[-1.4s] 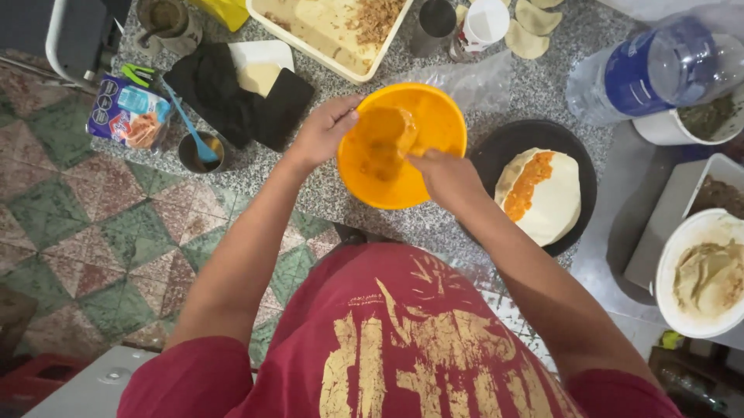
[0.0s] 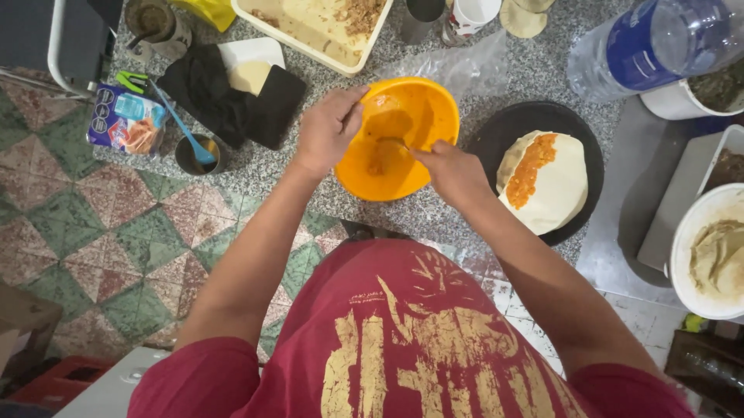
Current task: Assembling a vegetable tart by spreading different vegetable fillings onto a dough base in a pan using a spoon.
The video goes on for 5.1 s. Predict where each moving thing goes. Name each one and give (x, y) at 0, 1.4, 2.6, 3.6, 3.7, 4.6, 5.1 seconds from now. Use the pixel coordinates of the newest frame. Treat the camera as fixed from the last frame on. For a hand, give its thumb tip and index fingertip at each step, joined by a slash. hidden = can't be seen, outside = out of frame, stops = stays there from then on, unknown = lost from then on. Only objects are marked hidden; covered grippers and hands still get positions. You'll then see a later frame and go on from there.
orange plastic bowl: (395, 138) (379, 128) (359, 128) stops
metal spoon: (402, 147) (415, 186) (486, 201) (492, 212) (503, 206) (514, 167) (526, 159)
left hand: (360, 106)/(366, 89) (322, 107)/(329, 96) (498, 205)/(486, 206) (504, 207)/(494, 211) (507, 208)/(496, 211) (513, 206)/(498, 208) (506, 205)/(495, 206)
right hand: (433, 168)/(411, 156) (454, 215)/(446, 201) (530, 245)/(528, 223) (541, 246)/(530, 230) (547, 243)/(538, 228) (553, 201)/(548, 184) (565, 195)/(559, 177)

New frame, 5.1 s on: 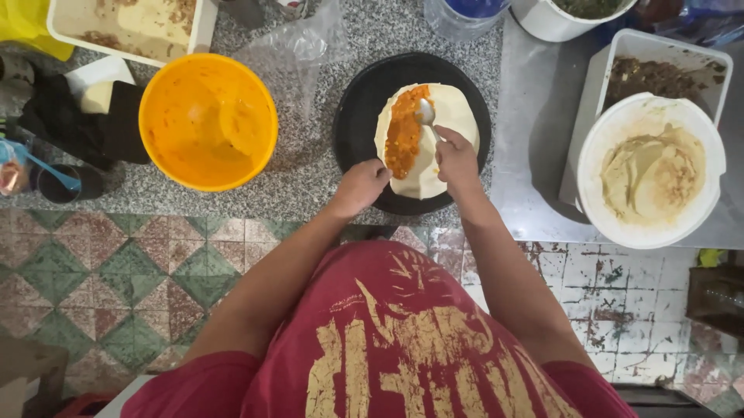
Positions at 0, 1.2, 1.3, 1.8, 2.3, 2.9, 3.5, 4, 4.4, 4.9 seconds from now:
metal spoon: (429, 120) (273, 155) (260, 155) (225, 122) stops
round black pan: (412, 134) (412, 134) (412, 134) (408, 134) (403, 152) (394, 168) stops
round dough base with orange filling: (427, 139) (427, 139) (427, 139) (422, 141) (400, 172) (390, 189) stops
left hand: (388, 170)/(386, 174) (332, 210)/(334, 209) (318, 209)/(322, 205) (350, 179)/(341, 169) (345, 105)/(350, 90) (355, 147)/(355, 141) (358, 144)/(358, 147) (367, 144)/(364, 147) (365, 145)/(368, 141) (352, 148)/(346, 129)
right hand: (443, 147)/(439, 129) (279, 170)/(270, 153) (262, 174)/(259, 154) (489, 154)/(512, 137) (417, 239)/(415, 239) (381, 146)/(376, 139) (381, 139)/(372, 137) (382, 138)/(365, 127) (389, 135)/(381, 126) (386, 136)/(374, 127)

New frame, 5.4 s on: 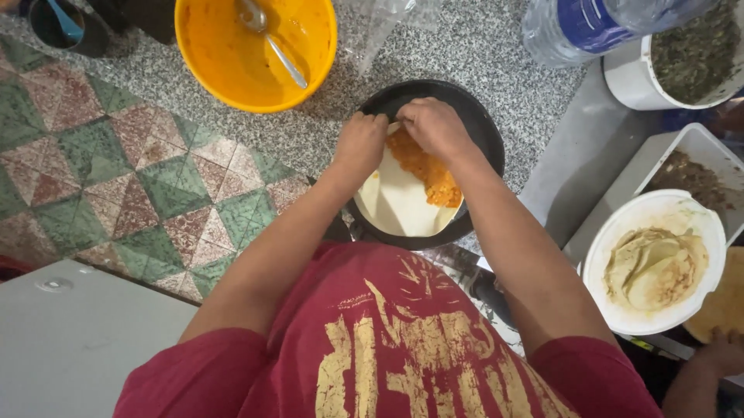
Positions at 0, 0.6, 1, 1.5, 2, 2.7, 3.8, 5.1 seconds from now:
round black pan: (423, 164) (423, 164) (423, 164) (423, 164) (423, 164) (423, 164) (412, 128) (434, 130)
round dough base with orange filling: (408, 181) (407, 183) (408, 183) (408, 181) (413, 183) (413, 183) (418, 152) (446, 142)
left hand: (379, 136)/(377, 129) (377, 134)/(373, 134) (384, 137)/(380, 140) (384, 137)/(383, 133) (392, 132)/(395, 131) (423, 138)/(429, 125) (419, 108)/(427, 99) (368, 81)/(366, 88)
right hand: (406, 123)/(400, 119) (407, 129)/(398, 128) (405, 130)/(398, 132) (446, 155)/(451, 127) (461, 199)/(475, 183) (461, 199)/(469, 187) (489, 120)/(490, 94) (511, 131)/(514, 113)

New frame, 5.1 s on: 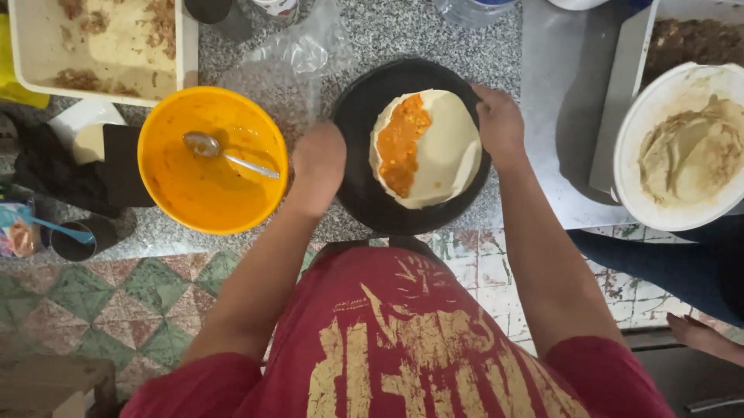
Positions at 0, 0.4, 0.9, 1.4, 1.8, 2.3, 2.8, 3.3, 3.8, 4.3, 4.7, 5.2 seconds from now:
round dough base with orange filling: (425, 149) (425, 158) (422, 164) (419, 166) (421, 165) (421, 167) (418, 169) (420, 166) (423, 166) (428, 169) stops
left hand: (328, 138)/(330, 143) (339, 144)/(339, 150) (421, 103)/(424, 106) (424, 103)/(424, 108) (426, 107)/(424, 110) (432, 112)/(428, 114) (434, 113)/(444, 107) (444, 109)/(440, 109) (447, 114)/(462, 99) (452, 112)/(463, 108) (451, 117)/(467, 102) (492, 103)/(463, 120)
right hand: (481, 103)/(474, 85) (467, 112)/(468, 86) (439, 117)/(439, 105) (439, 116)/(444, 116) (433, 120)/(440, 117) (437, 118)/(450, 107) (448, 126)/(452, 124) (447, 126)/(449, 121) (455, 125)/(456, 126) (460, 128)/(458, 131) (457, 126)/(465, 123) (449, 128)/(470, 122)

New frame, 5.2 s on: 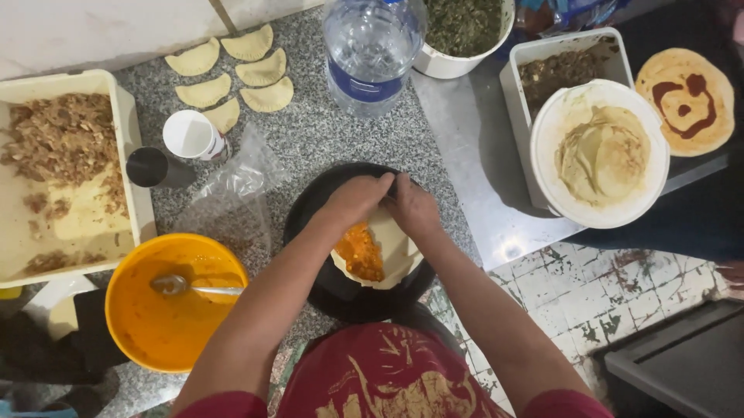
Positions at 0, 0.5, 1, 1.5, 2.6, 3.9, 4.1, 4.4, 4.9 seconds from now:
left hand: (394, 179)/(383, 195) (373, 200)/(385, 184) (370, 194)/(379, 182) (379, 198)/(387, 185) (387, 202)/(383, 202) (380, 194)/(379, 190) (383, 190)/(380, 191) (383, 190)/(379, 195) (302, 184)/(299, 186)
right hand: (382, 201)/(397, 190) (391, 203)/(394, 200) (384, 204)/(388, 204) (390, 199)/(392, 191) (397, 204)/(399, 196) (398, 205)/(401, 197) (397, 205)/(400, 197) (398, 207)/(400, 197) (433, 255)/(441, 238)

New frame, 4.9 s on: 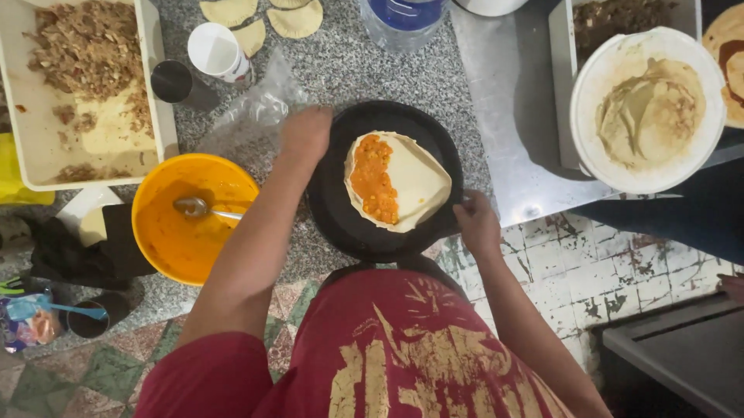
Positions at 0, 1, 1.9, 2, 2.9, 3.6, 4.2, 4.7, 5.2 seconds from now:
left hand: (328, 123)/(324, 124) (344, 171)/(343, 166) (379, 142)/(385, 126) (377, 142)/(382, 124) (387, 153)/(384, 131) (392, 146)/(397, 131) (392, 147)/(398, 123) (391, 145)/(397, 132) (394, 136)/(404, 122)
right hand: (455, 208)/(465, 192) (440, 152)/(439, 133) (396, 147)/(399, 149) (397, 143)/(398, 147) (392, 143)/(397, 129) (416, 145)/(423, 143) (417, 144)/(421, 140) (396, 146)/(407, 137) (416, 145)/(418, 137)

